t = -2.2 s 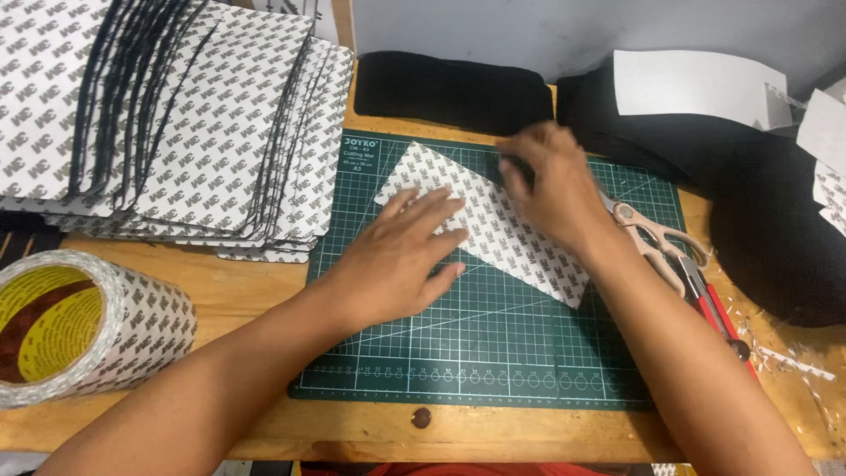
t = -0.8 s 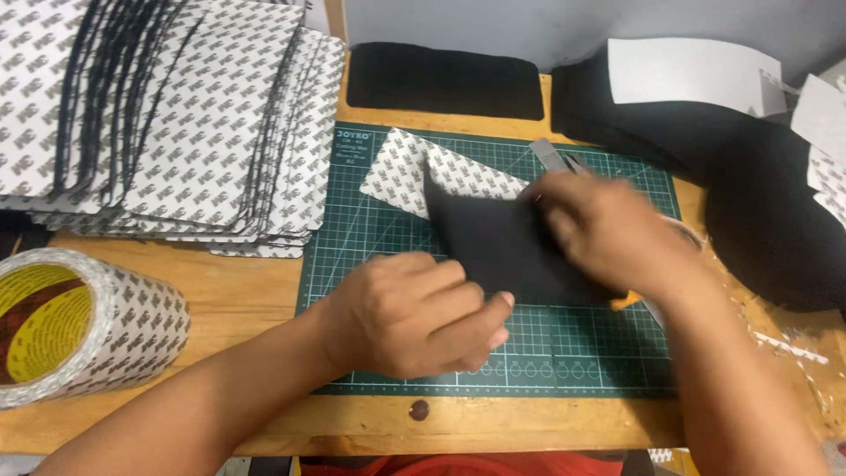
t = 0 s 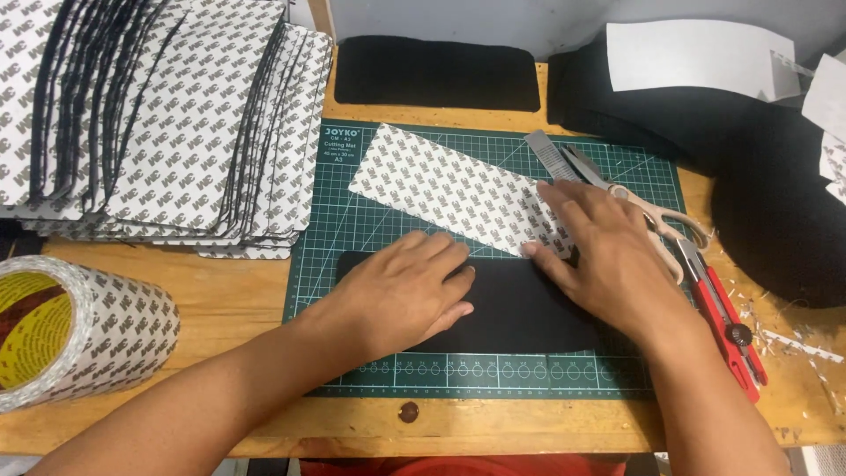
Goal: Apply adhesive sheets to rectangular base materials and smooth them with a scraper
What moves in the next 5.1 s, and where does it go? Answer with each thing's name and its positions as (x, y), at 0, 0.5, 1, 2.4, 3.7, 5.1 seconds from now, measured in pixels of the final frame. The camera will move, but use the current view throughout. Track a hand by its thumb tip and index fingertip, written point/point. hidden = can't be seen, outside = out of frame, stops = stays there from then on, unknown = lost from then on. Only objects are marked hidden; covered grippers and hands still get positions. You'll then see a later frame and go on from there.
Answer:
white 3M-printed adhesive sheet: (463, 193) (465, 189) (539, 150) (472, 275) (455, 290) (461, 290)
left hand: (469, 306)/(460, 278) (466, 315)/(470, 265) (467, 309)/(470, 262) (369, 340)/(388, 252) (357, 345)/(372, 264) (341, 334)/(367, 267)
right hand: (531, 251)/(539, 184) (526, 253)/(538, 179) (619, 178)/(633, 141) (547, 351)/(533, 262) (540, 359)/(512, 284) (554, 355)/(525, 286)

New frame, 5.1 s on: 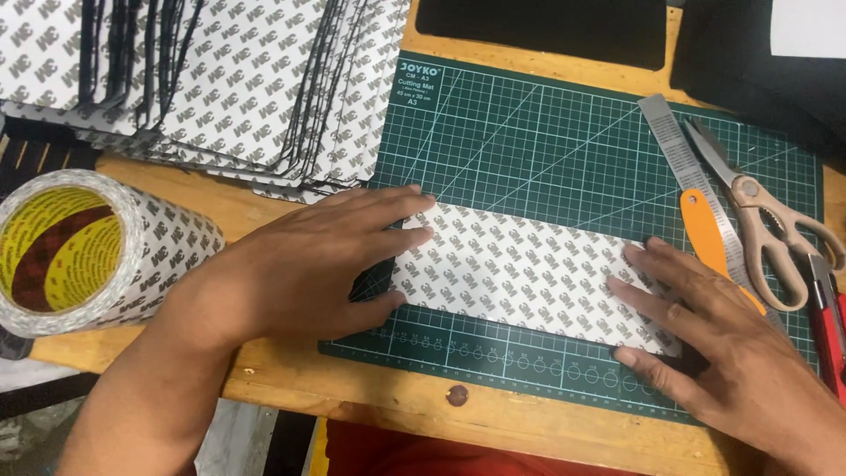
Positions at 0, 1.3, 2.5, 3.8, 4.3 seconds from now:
white 3M-printed adhesive sheet: (535, 275) (531, 272) (535, 267) (549, 251) (546, 249)
orange plastic scraper: (709, 243) (709, 243) (709, 243) (720, 222) (749, 227)
beige-handled scissors: (753, 201) (753, 201) (753, 201) (753, 201) (772, 199)
steel ruler: (679, 156) (679, 156) (679, 156) (683, 152) (696, 167)
red utility knife: (831, 324) (831, 324) (831, 324) (831, 324) outside
left hand: (395, 301)/(432, 232) (393, 310)/(435, 228) (395, 300)/(441, 220) (404, 256)/(443, 220) (403, 263)/(444, 223)
right hand: (629, 365)/(612, 283) (649, 366)/(627, 286) (646, 355)/(632, 280) (718, 287)/(709, 238) (707, 282)/(716, 250)

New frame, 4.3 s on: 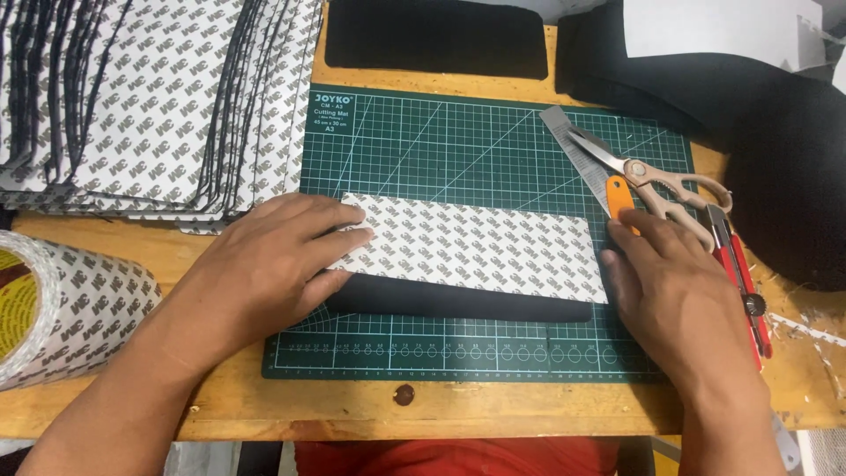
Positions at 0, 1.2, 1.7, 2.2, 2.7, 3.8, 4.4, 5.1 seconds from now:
white 3M-printed adhesive sheet: (469, 247) (468, 249) (471, 229) (510, 145) (504, 154) (510, 171) (516, 166) (529, 165)
orange plastic scraper: (621, 202) (647, 196) (708, 256) stops
beige-handled scissors: (645, 177) (654, 154) (659, 162) stops
steel ruler: (582, 159) (619, 158) (743, 327) stops
red utility knife: (740, 278) (765, 334) (750, 296) stops
left hand: (341, 280)/(372, 237) (344, 278)/(373, 236) (365, 237)/(369, 204) (395, 150)/(393, 129) (435, 228)/(452, 200) (449, 264)/(472, 225) (449, 254)/(462, 233) (452, 272)/(466, 250)
right hand: (609, 255)/(613, 227) (654, 214)/(665, 229) (502, 257)/(490, 235) (558, 169)/(539, 151) (468, 264)/(471, 215) (449, 287)/(468, 247) (472, 277)/(465, 253) (481, 262)/(488, 222)

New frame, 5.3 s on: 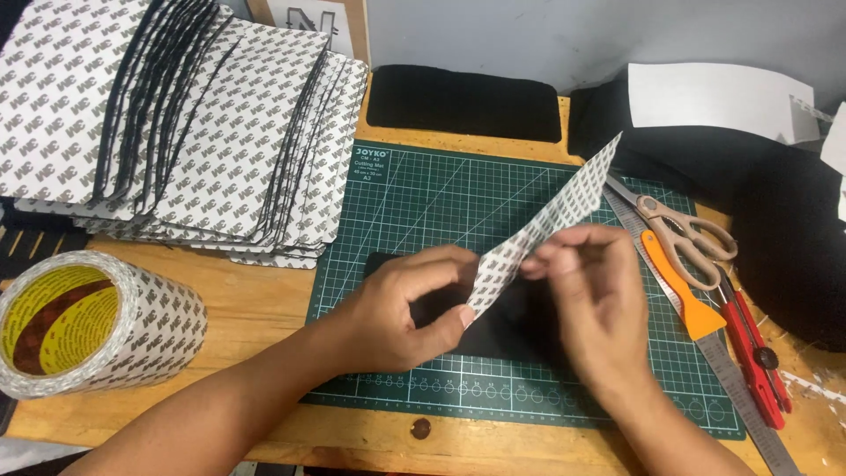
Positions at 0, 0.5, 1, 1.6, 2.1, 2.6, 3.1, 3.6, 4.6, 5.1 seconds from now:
white 3M-printed adhesive sheet: (553, 222) (613, 220) (591, 198) (608, 229) (497, 230) (500, 221) (502, 213) stops
left hand: (468, 313)/(479, 303) (464, 318)/(505, 300) (416, 253)/(455, 197) (490, 318)/(497, 252) (464, 311)/(481, 270) (460, 289)/(474, 266) (470, 304)/(473, 272) (471, 302)/(470, 277) (469, 302)/(471, 274) (475, 314)/(471, 274)
right hand: (560, 258)/(560, 239) (669, 213)/(640, 194) (638, 214)/(671, 220) (633, 252)/(639, 235) (516, 327)/(505, 262) (494, 332)/(480, 284) (492, 321)/(478, 283) (490, 313)/(478, 289) (490, 321)/(478, 289) (484, 325)/(478, 282)

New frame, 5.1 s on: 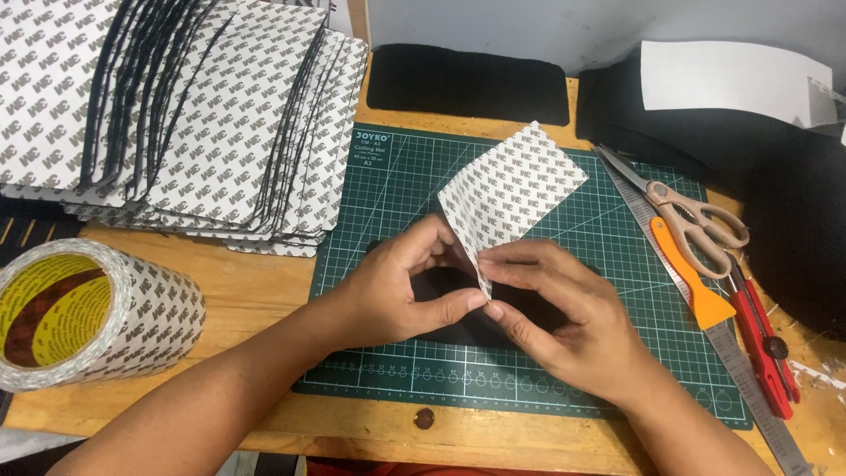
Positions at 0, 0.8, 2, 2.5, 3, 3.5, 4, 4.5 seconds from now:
left hand: (479, 303)/(475, 262) (475, 305)/(477, 266) (477, 303)/(477, 270) (478, 302)/(475, 274) (477, 302)/(475, 278) (478, 302)/(477, 275) (475, 296)/(477, 284) (475, 301)/(480, 289)

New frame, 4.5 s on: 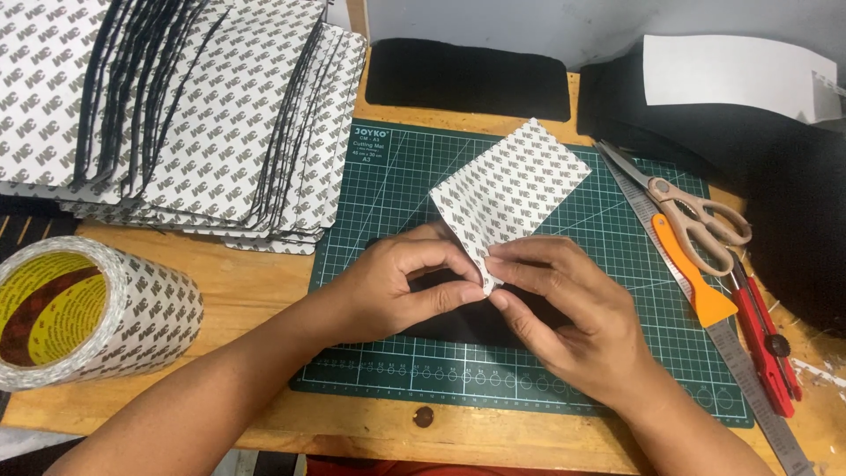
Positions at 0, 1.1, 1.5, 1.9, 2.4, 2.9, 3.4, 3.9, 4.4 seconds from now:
white 3M-printed adhesive sheet: (509, 194) (516, 203) (550, 201) (559, 199) (567, 196) stops
left hand: (474, 299)/(480, 287) (468, 301)/(452, 302) (477, 321)/(472, 312) (482, 316)/(506, 253) (485, 311)/(511, 261) stops
right hand: (492, 304)/(490, 266) (491, 305)/(500, 275) (484, 318)/(500, 258) (502, 308)/(510, 271) (521, 297)/(518, 271) (511, 306)/(516, 270) (511, 304)/(515, 279) (512, 300)/(512, 278) (500, 316)/(513, 280)

